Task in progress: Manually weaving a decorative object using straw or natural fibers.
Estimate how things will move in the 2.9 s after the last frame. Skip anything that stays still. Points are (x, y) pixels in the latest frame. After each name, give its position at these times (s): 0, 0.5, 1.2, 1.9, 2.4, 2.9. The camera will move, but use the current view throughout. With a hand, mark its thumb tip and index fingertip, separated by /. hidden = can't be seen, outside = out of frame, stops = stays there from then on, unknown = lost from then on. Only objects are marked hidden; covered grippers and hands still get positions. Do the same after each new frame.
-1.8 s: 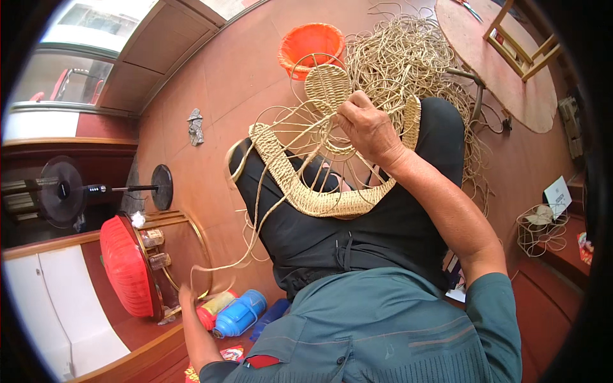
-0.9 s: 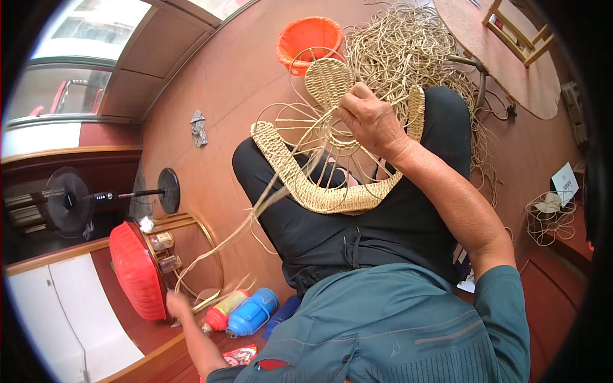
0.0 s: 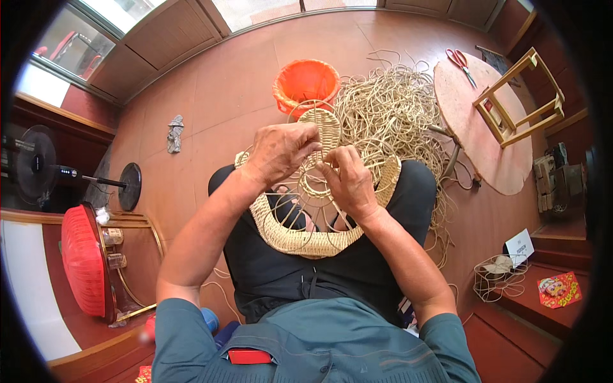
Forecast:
long straw weaving strand: (314, 158) (319, 134) (319, 127) (324, 132) (317, 118) (311, 108)
left hand: (319, 147)/(310, 140) (319, 102)/(314, 100) (319, 98)/(315, 98) (327, 97)/(324, 95) (320, 114)/(321, 119) (302, 109)/(297, 110)
right hand: (323, 164)/(331, 161) (322, 167)/(334, 160) (326, 106)/(329, 106) (331, 104)/(333, 105) (333, 106)/(333, 103) (329, 104)/(334, 116)

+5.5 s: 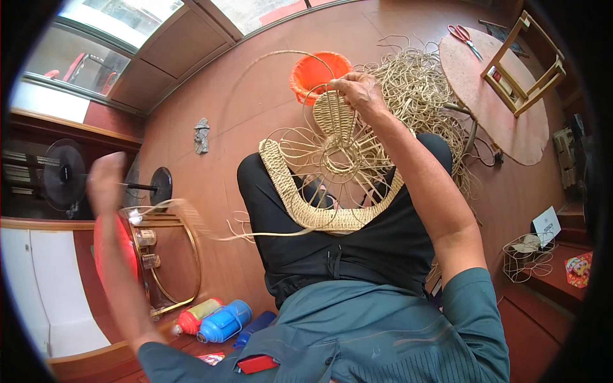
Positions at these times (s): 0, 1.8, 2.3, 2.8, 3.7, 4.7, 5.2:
long straw weaving strand: (187, 209) (157, 166) (318, 89) (314, 92) (330, 90) (199, 200) (266, 142)
left hand: (114, 162)/(114, 159) (55, 190)/(51, 195) (311, 127)/(310, 123) (348, 101)/(336, 102) (323, 68)/(337, 73) (120, 295)/(121, 297) (328, 204)/(326, 194)

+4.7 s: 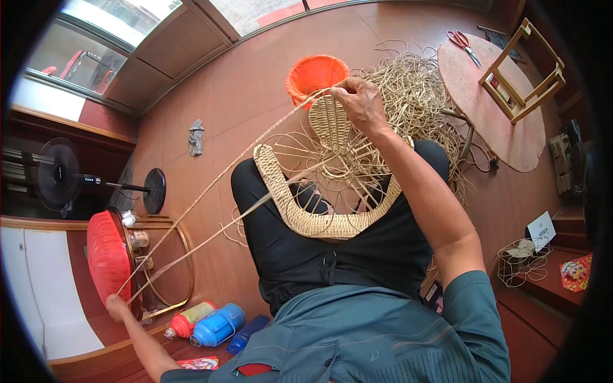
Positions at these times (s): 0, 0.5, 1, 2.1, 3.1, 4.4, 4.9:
long straw weaving strand: (196, 203) (266, 148) (221, 204) (337, 82) (311, 146) (308, 163) (340, 189)
left hand: (113, 296)/(114, 298) (326, 212)/(324, 202) (139, 257)/(141, 261) (333, 74)/(331, 76) (332, 153)/(323, 161) (342, 179)/(338, 182) (339, 212)/(340, 220)
right hand: (332, 89)/(335, 92) (338, 90)/(340, 94) (332, 90)/(334, 94) (336, 95)/(339, 102) (338, 186)/(343, 167) (362, 186)/(361, 176) (347, 160)/(346, 147)

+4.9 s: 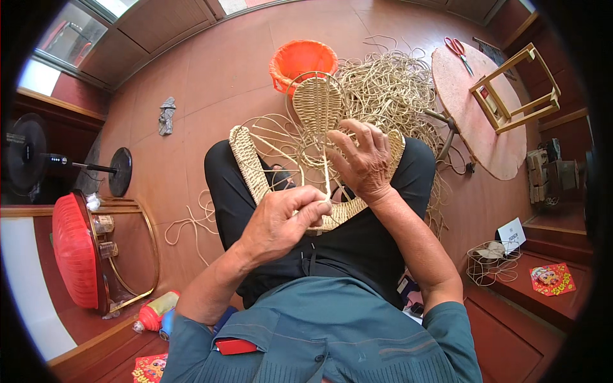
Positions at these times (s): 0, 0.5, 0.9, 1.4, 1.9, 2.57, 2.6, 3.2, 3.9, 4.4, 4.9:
long straw weaving strand: (327, 180) (248, 169) (187, 175) (176, 187) (291, 170) (194, 233) (191, 236) (231, 112) (302, 95) (273, 133) (275, 134)
left hand: (325, 205)/(325, 213) (177, 165)/(193, 176) (44, 216)/(50, 205) (41, 260)/(44, 264) (287, 183)/(281, 173) (89, 275)/(86, 278) (96, 262)/(92, 264) (299, 97)/(295, 94) (314, 125)/(301, 94) (319, 143)/(315, 103) (319, 147)/(328, 121)
right hand: (333, 149)/(334, 135) (330, 144)/(331, 139) (330, 141)/(333, 135) (328, 139)/(333, 134) (329, 138)/(333, 133) (327, 138)/(331, 134) (329, 138)/(332, 134) (330, 141)/(332, 135) (330, 142)/(331, 139) (331, 144)/(327, 138) (331, 147)/(330, 138)

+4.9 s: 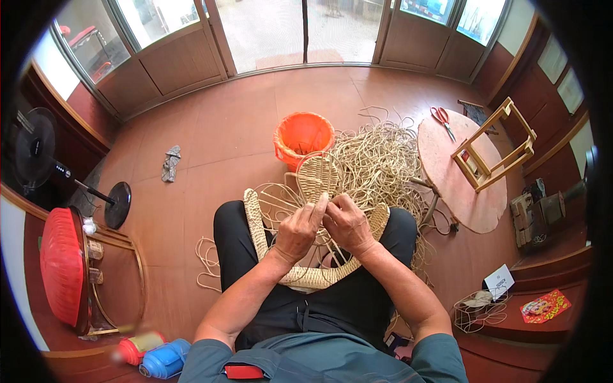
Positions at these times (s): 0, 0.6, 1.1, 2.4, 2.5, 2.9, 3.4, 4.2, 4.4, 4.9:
long straw weaving strand: (278, 201) (282, 209) (276, 241) (223, 299) (227, 304) (230, 300) (203, 275) (289, 266) (241, 291) (177, 262)
left hand: (315, 215)/(325, 193) (317, 225)/(318, 213) (232, 262)/(231, 253) (149, 278)/(151, 273) (153, 280)/(153, 273) (170, 291)/(170, 290) (82, 327)/(81, 331) (271, 277)/(265, 265) (290, 282)/(285, 281) (106, 294)/(106, 299)

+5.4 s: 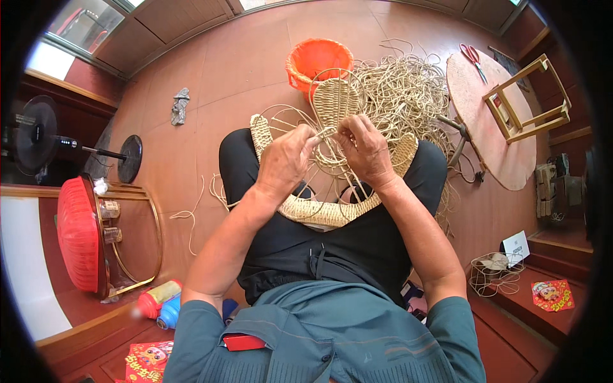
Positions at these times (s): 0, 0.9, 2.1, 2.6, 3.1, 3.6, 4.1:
long straw weaving strand: (321, 135) (246, 139) (275, 128) (281, 142) (287, 136) (285, 140) (231, 193)
left hand: (316, 141)/(311, 133) (347, 99)/(341, 93) (334, 139)/(325, 96) (333, 141)/(343, 109) (326, 152)/(324, 146) (318, 170)/(318, 174) (164, 241)/(162, 242)

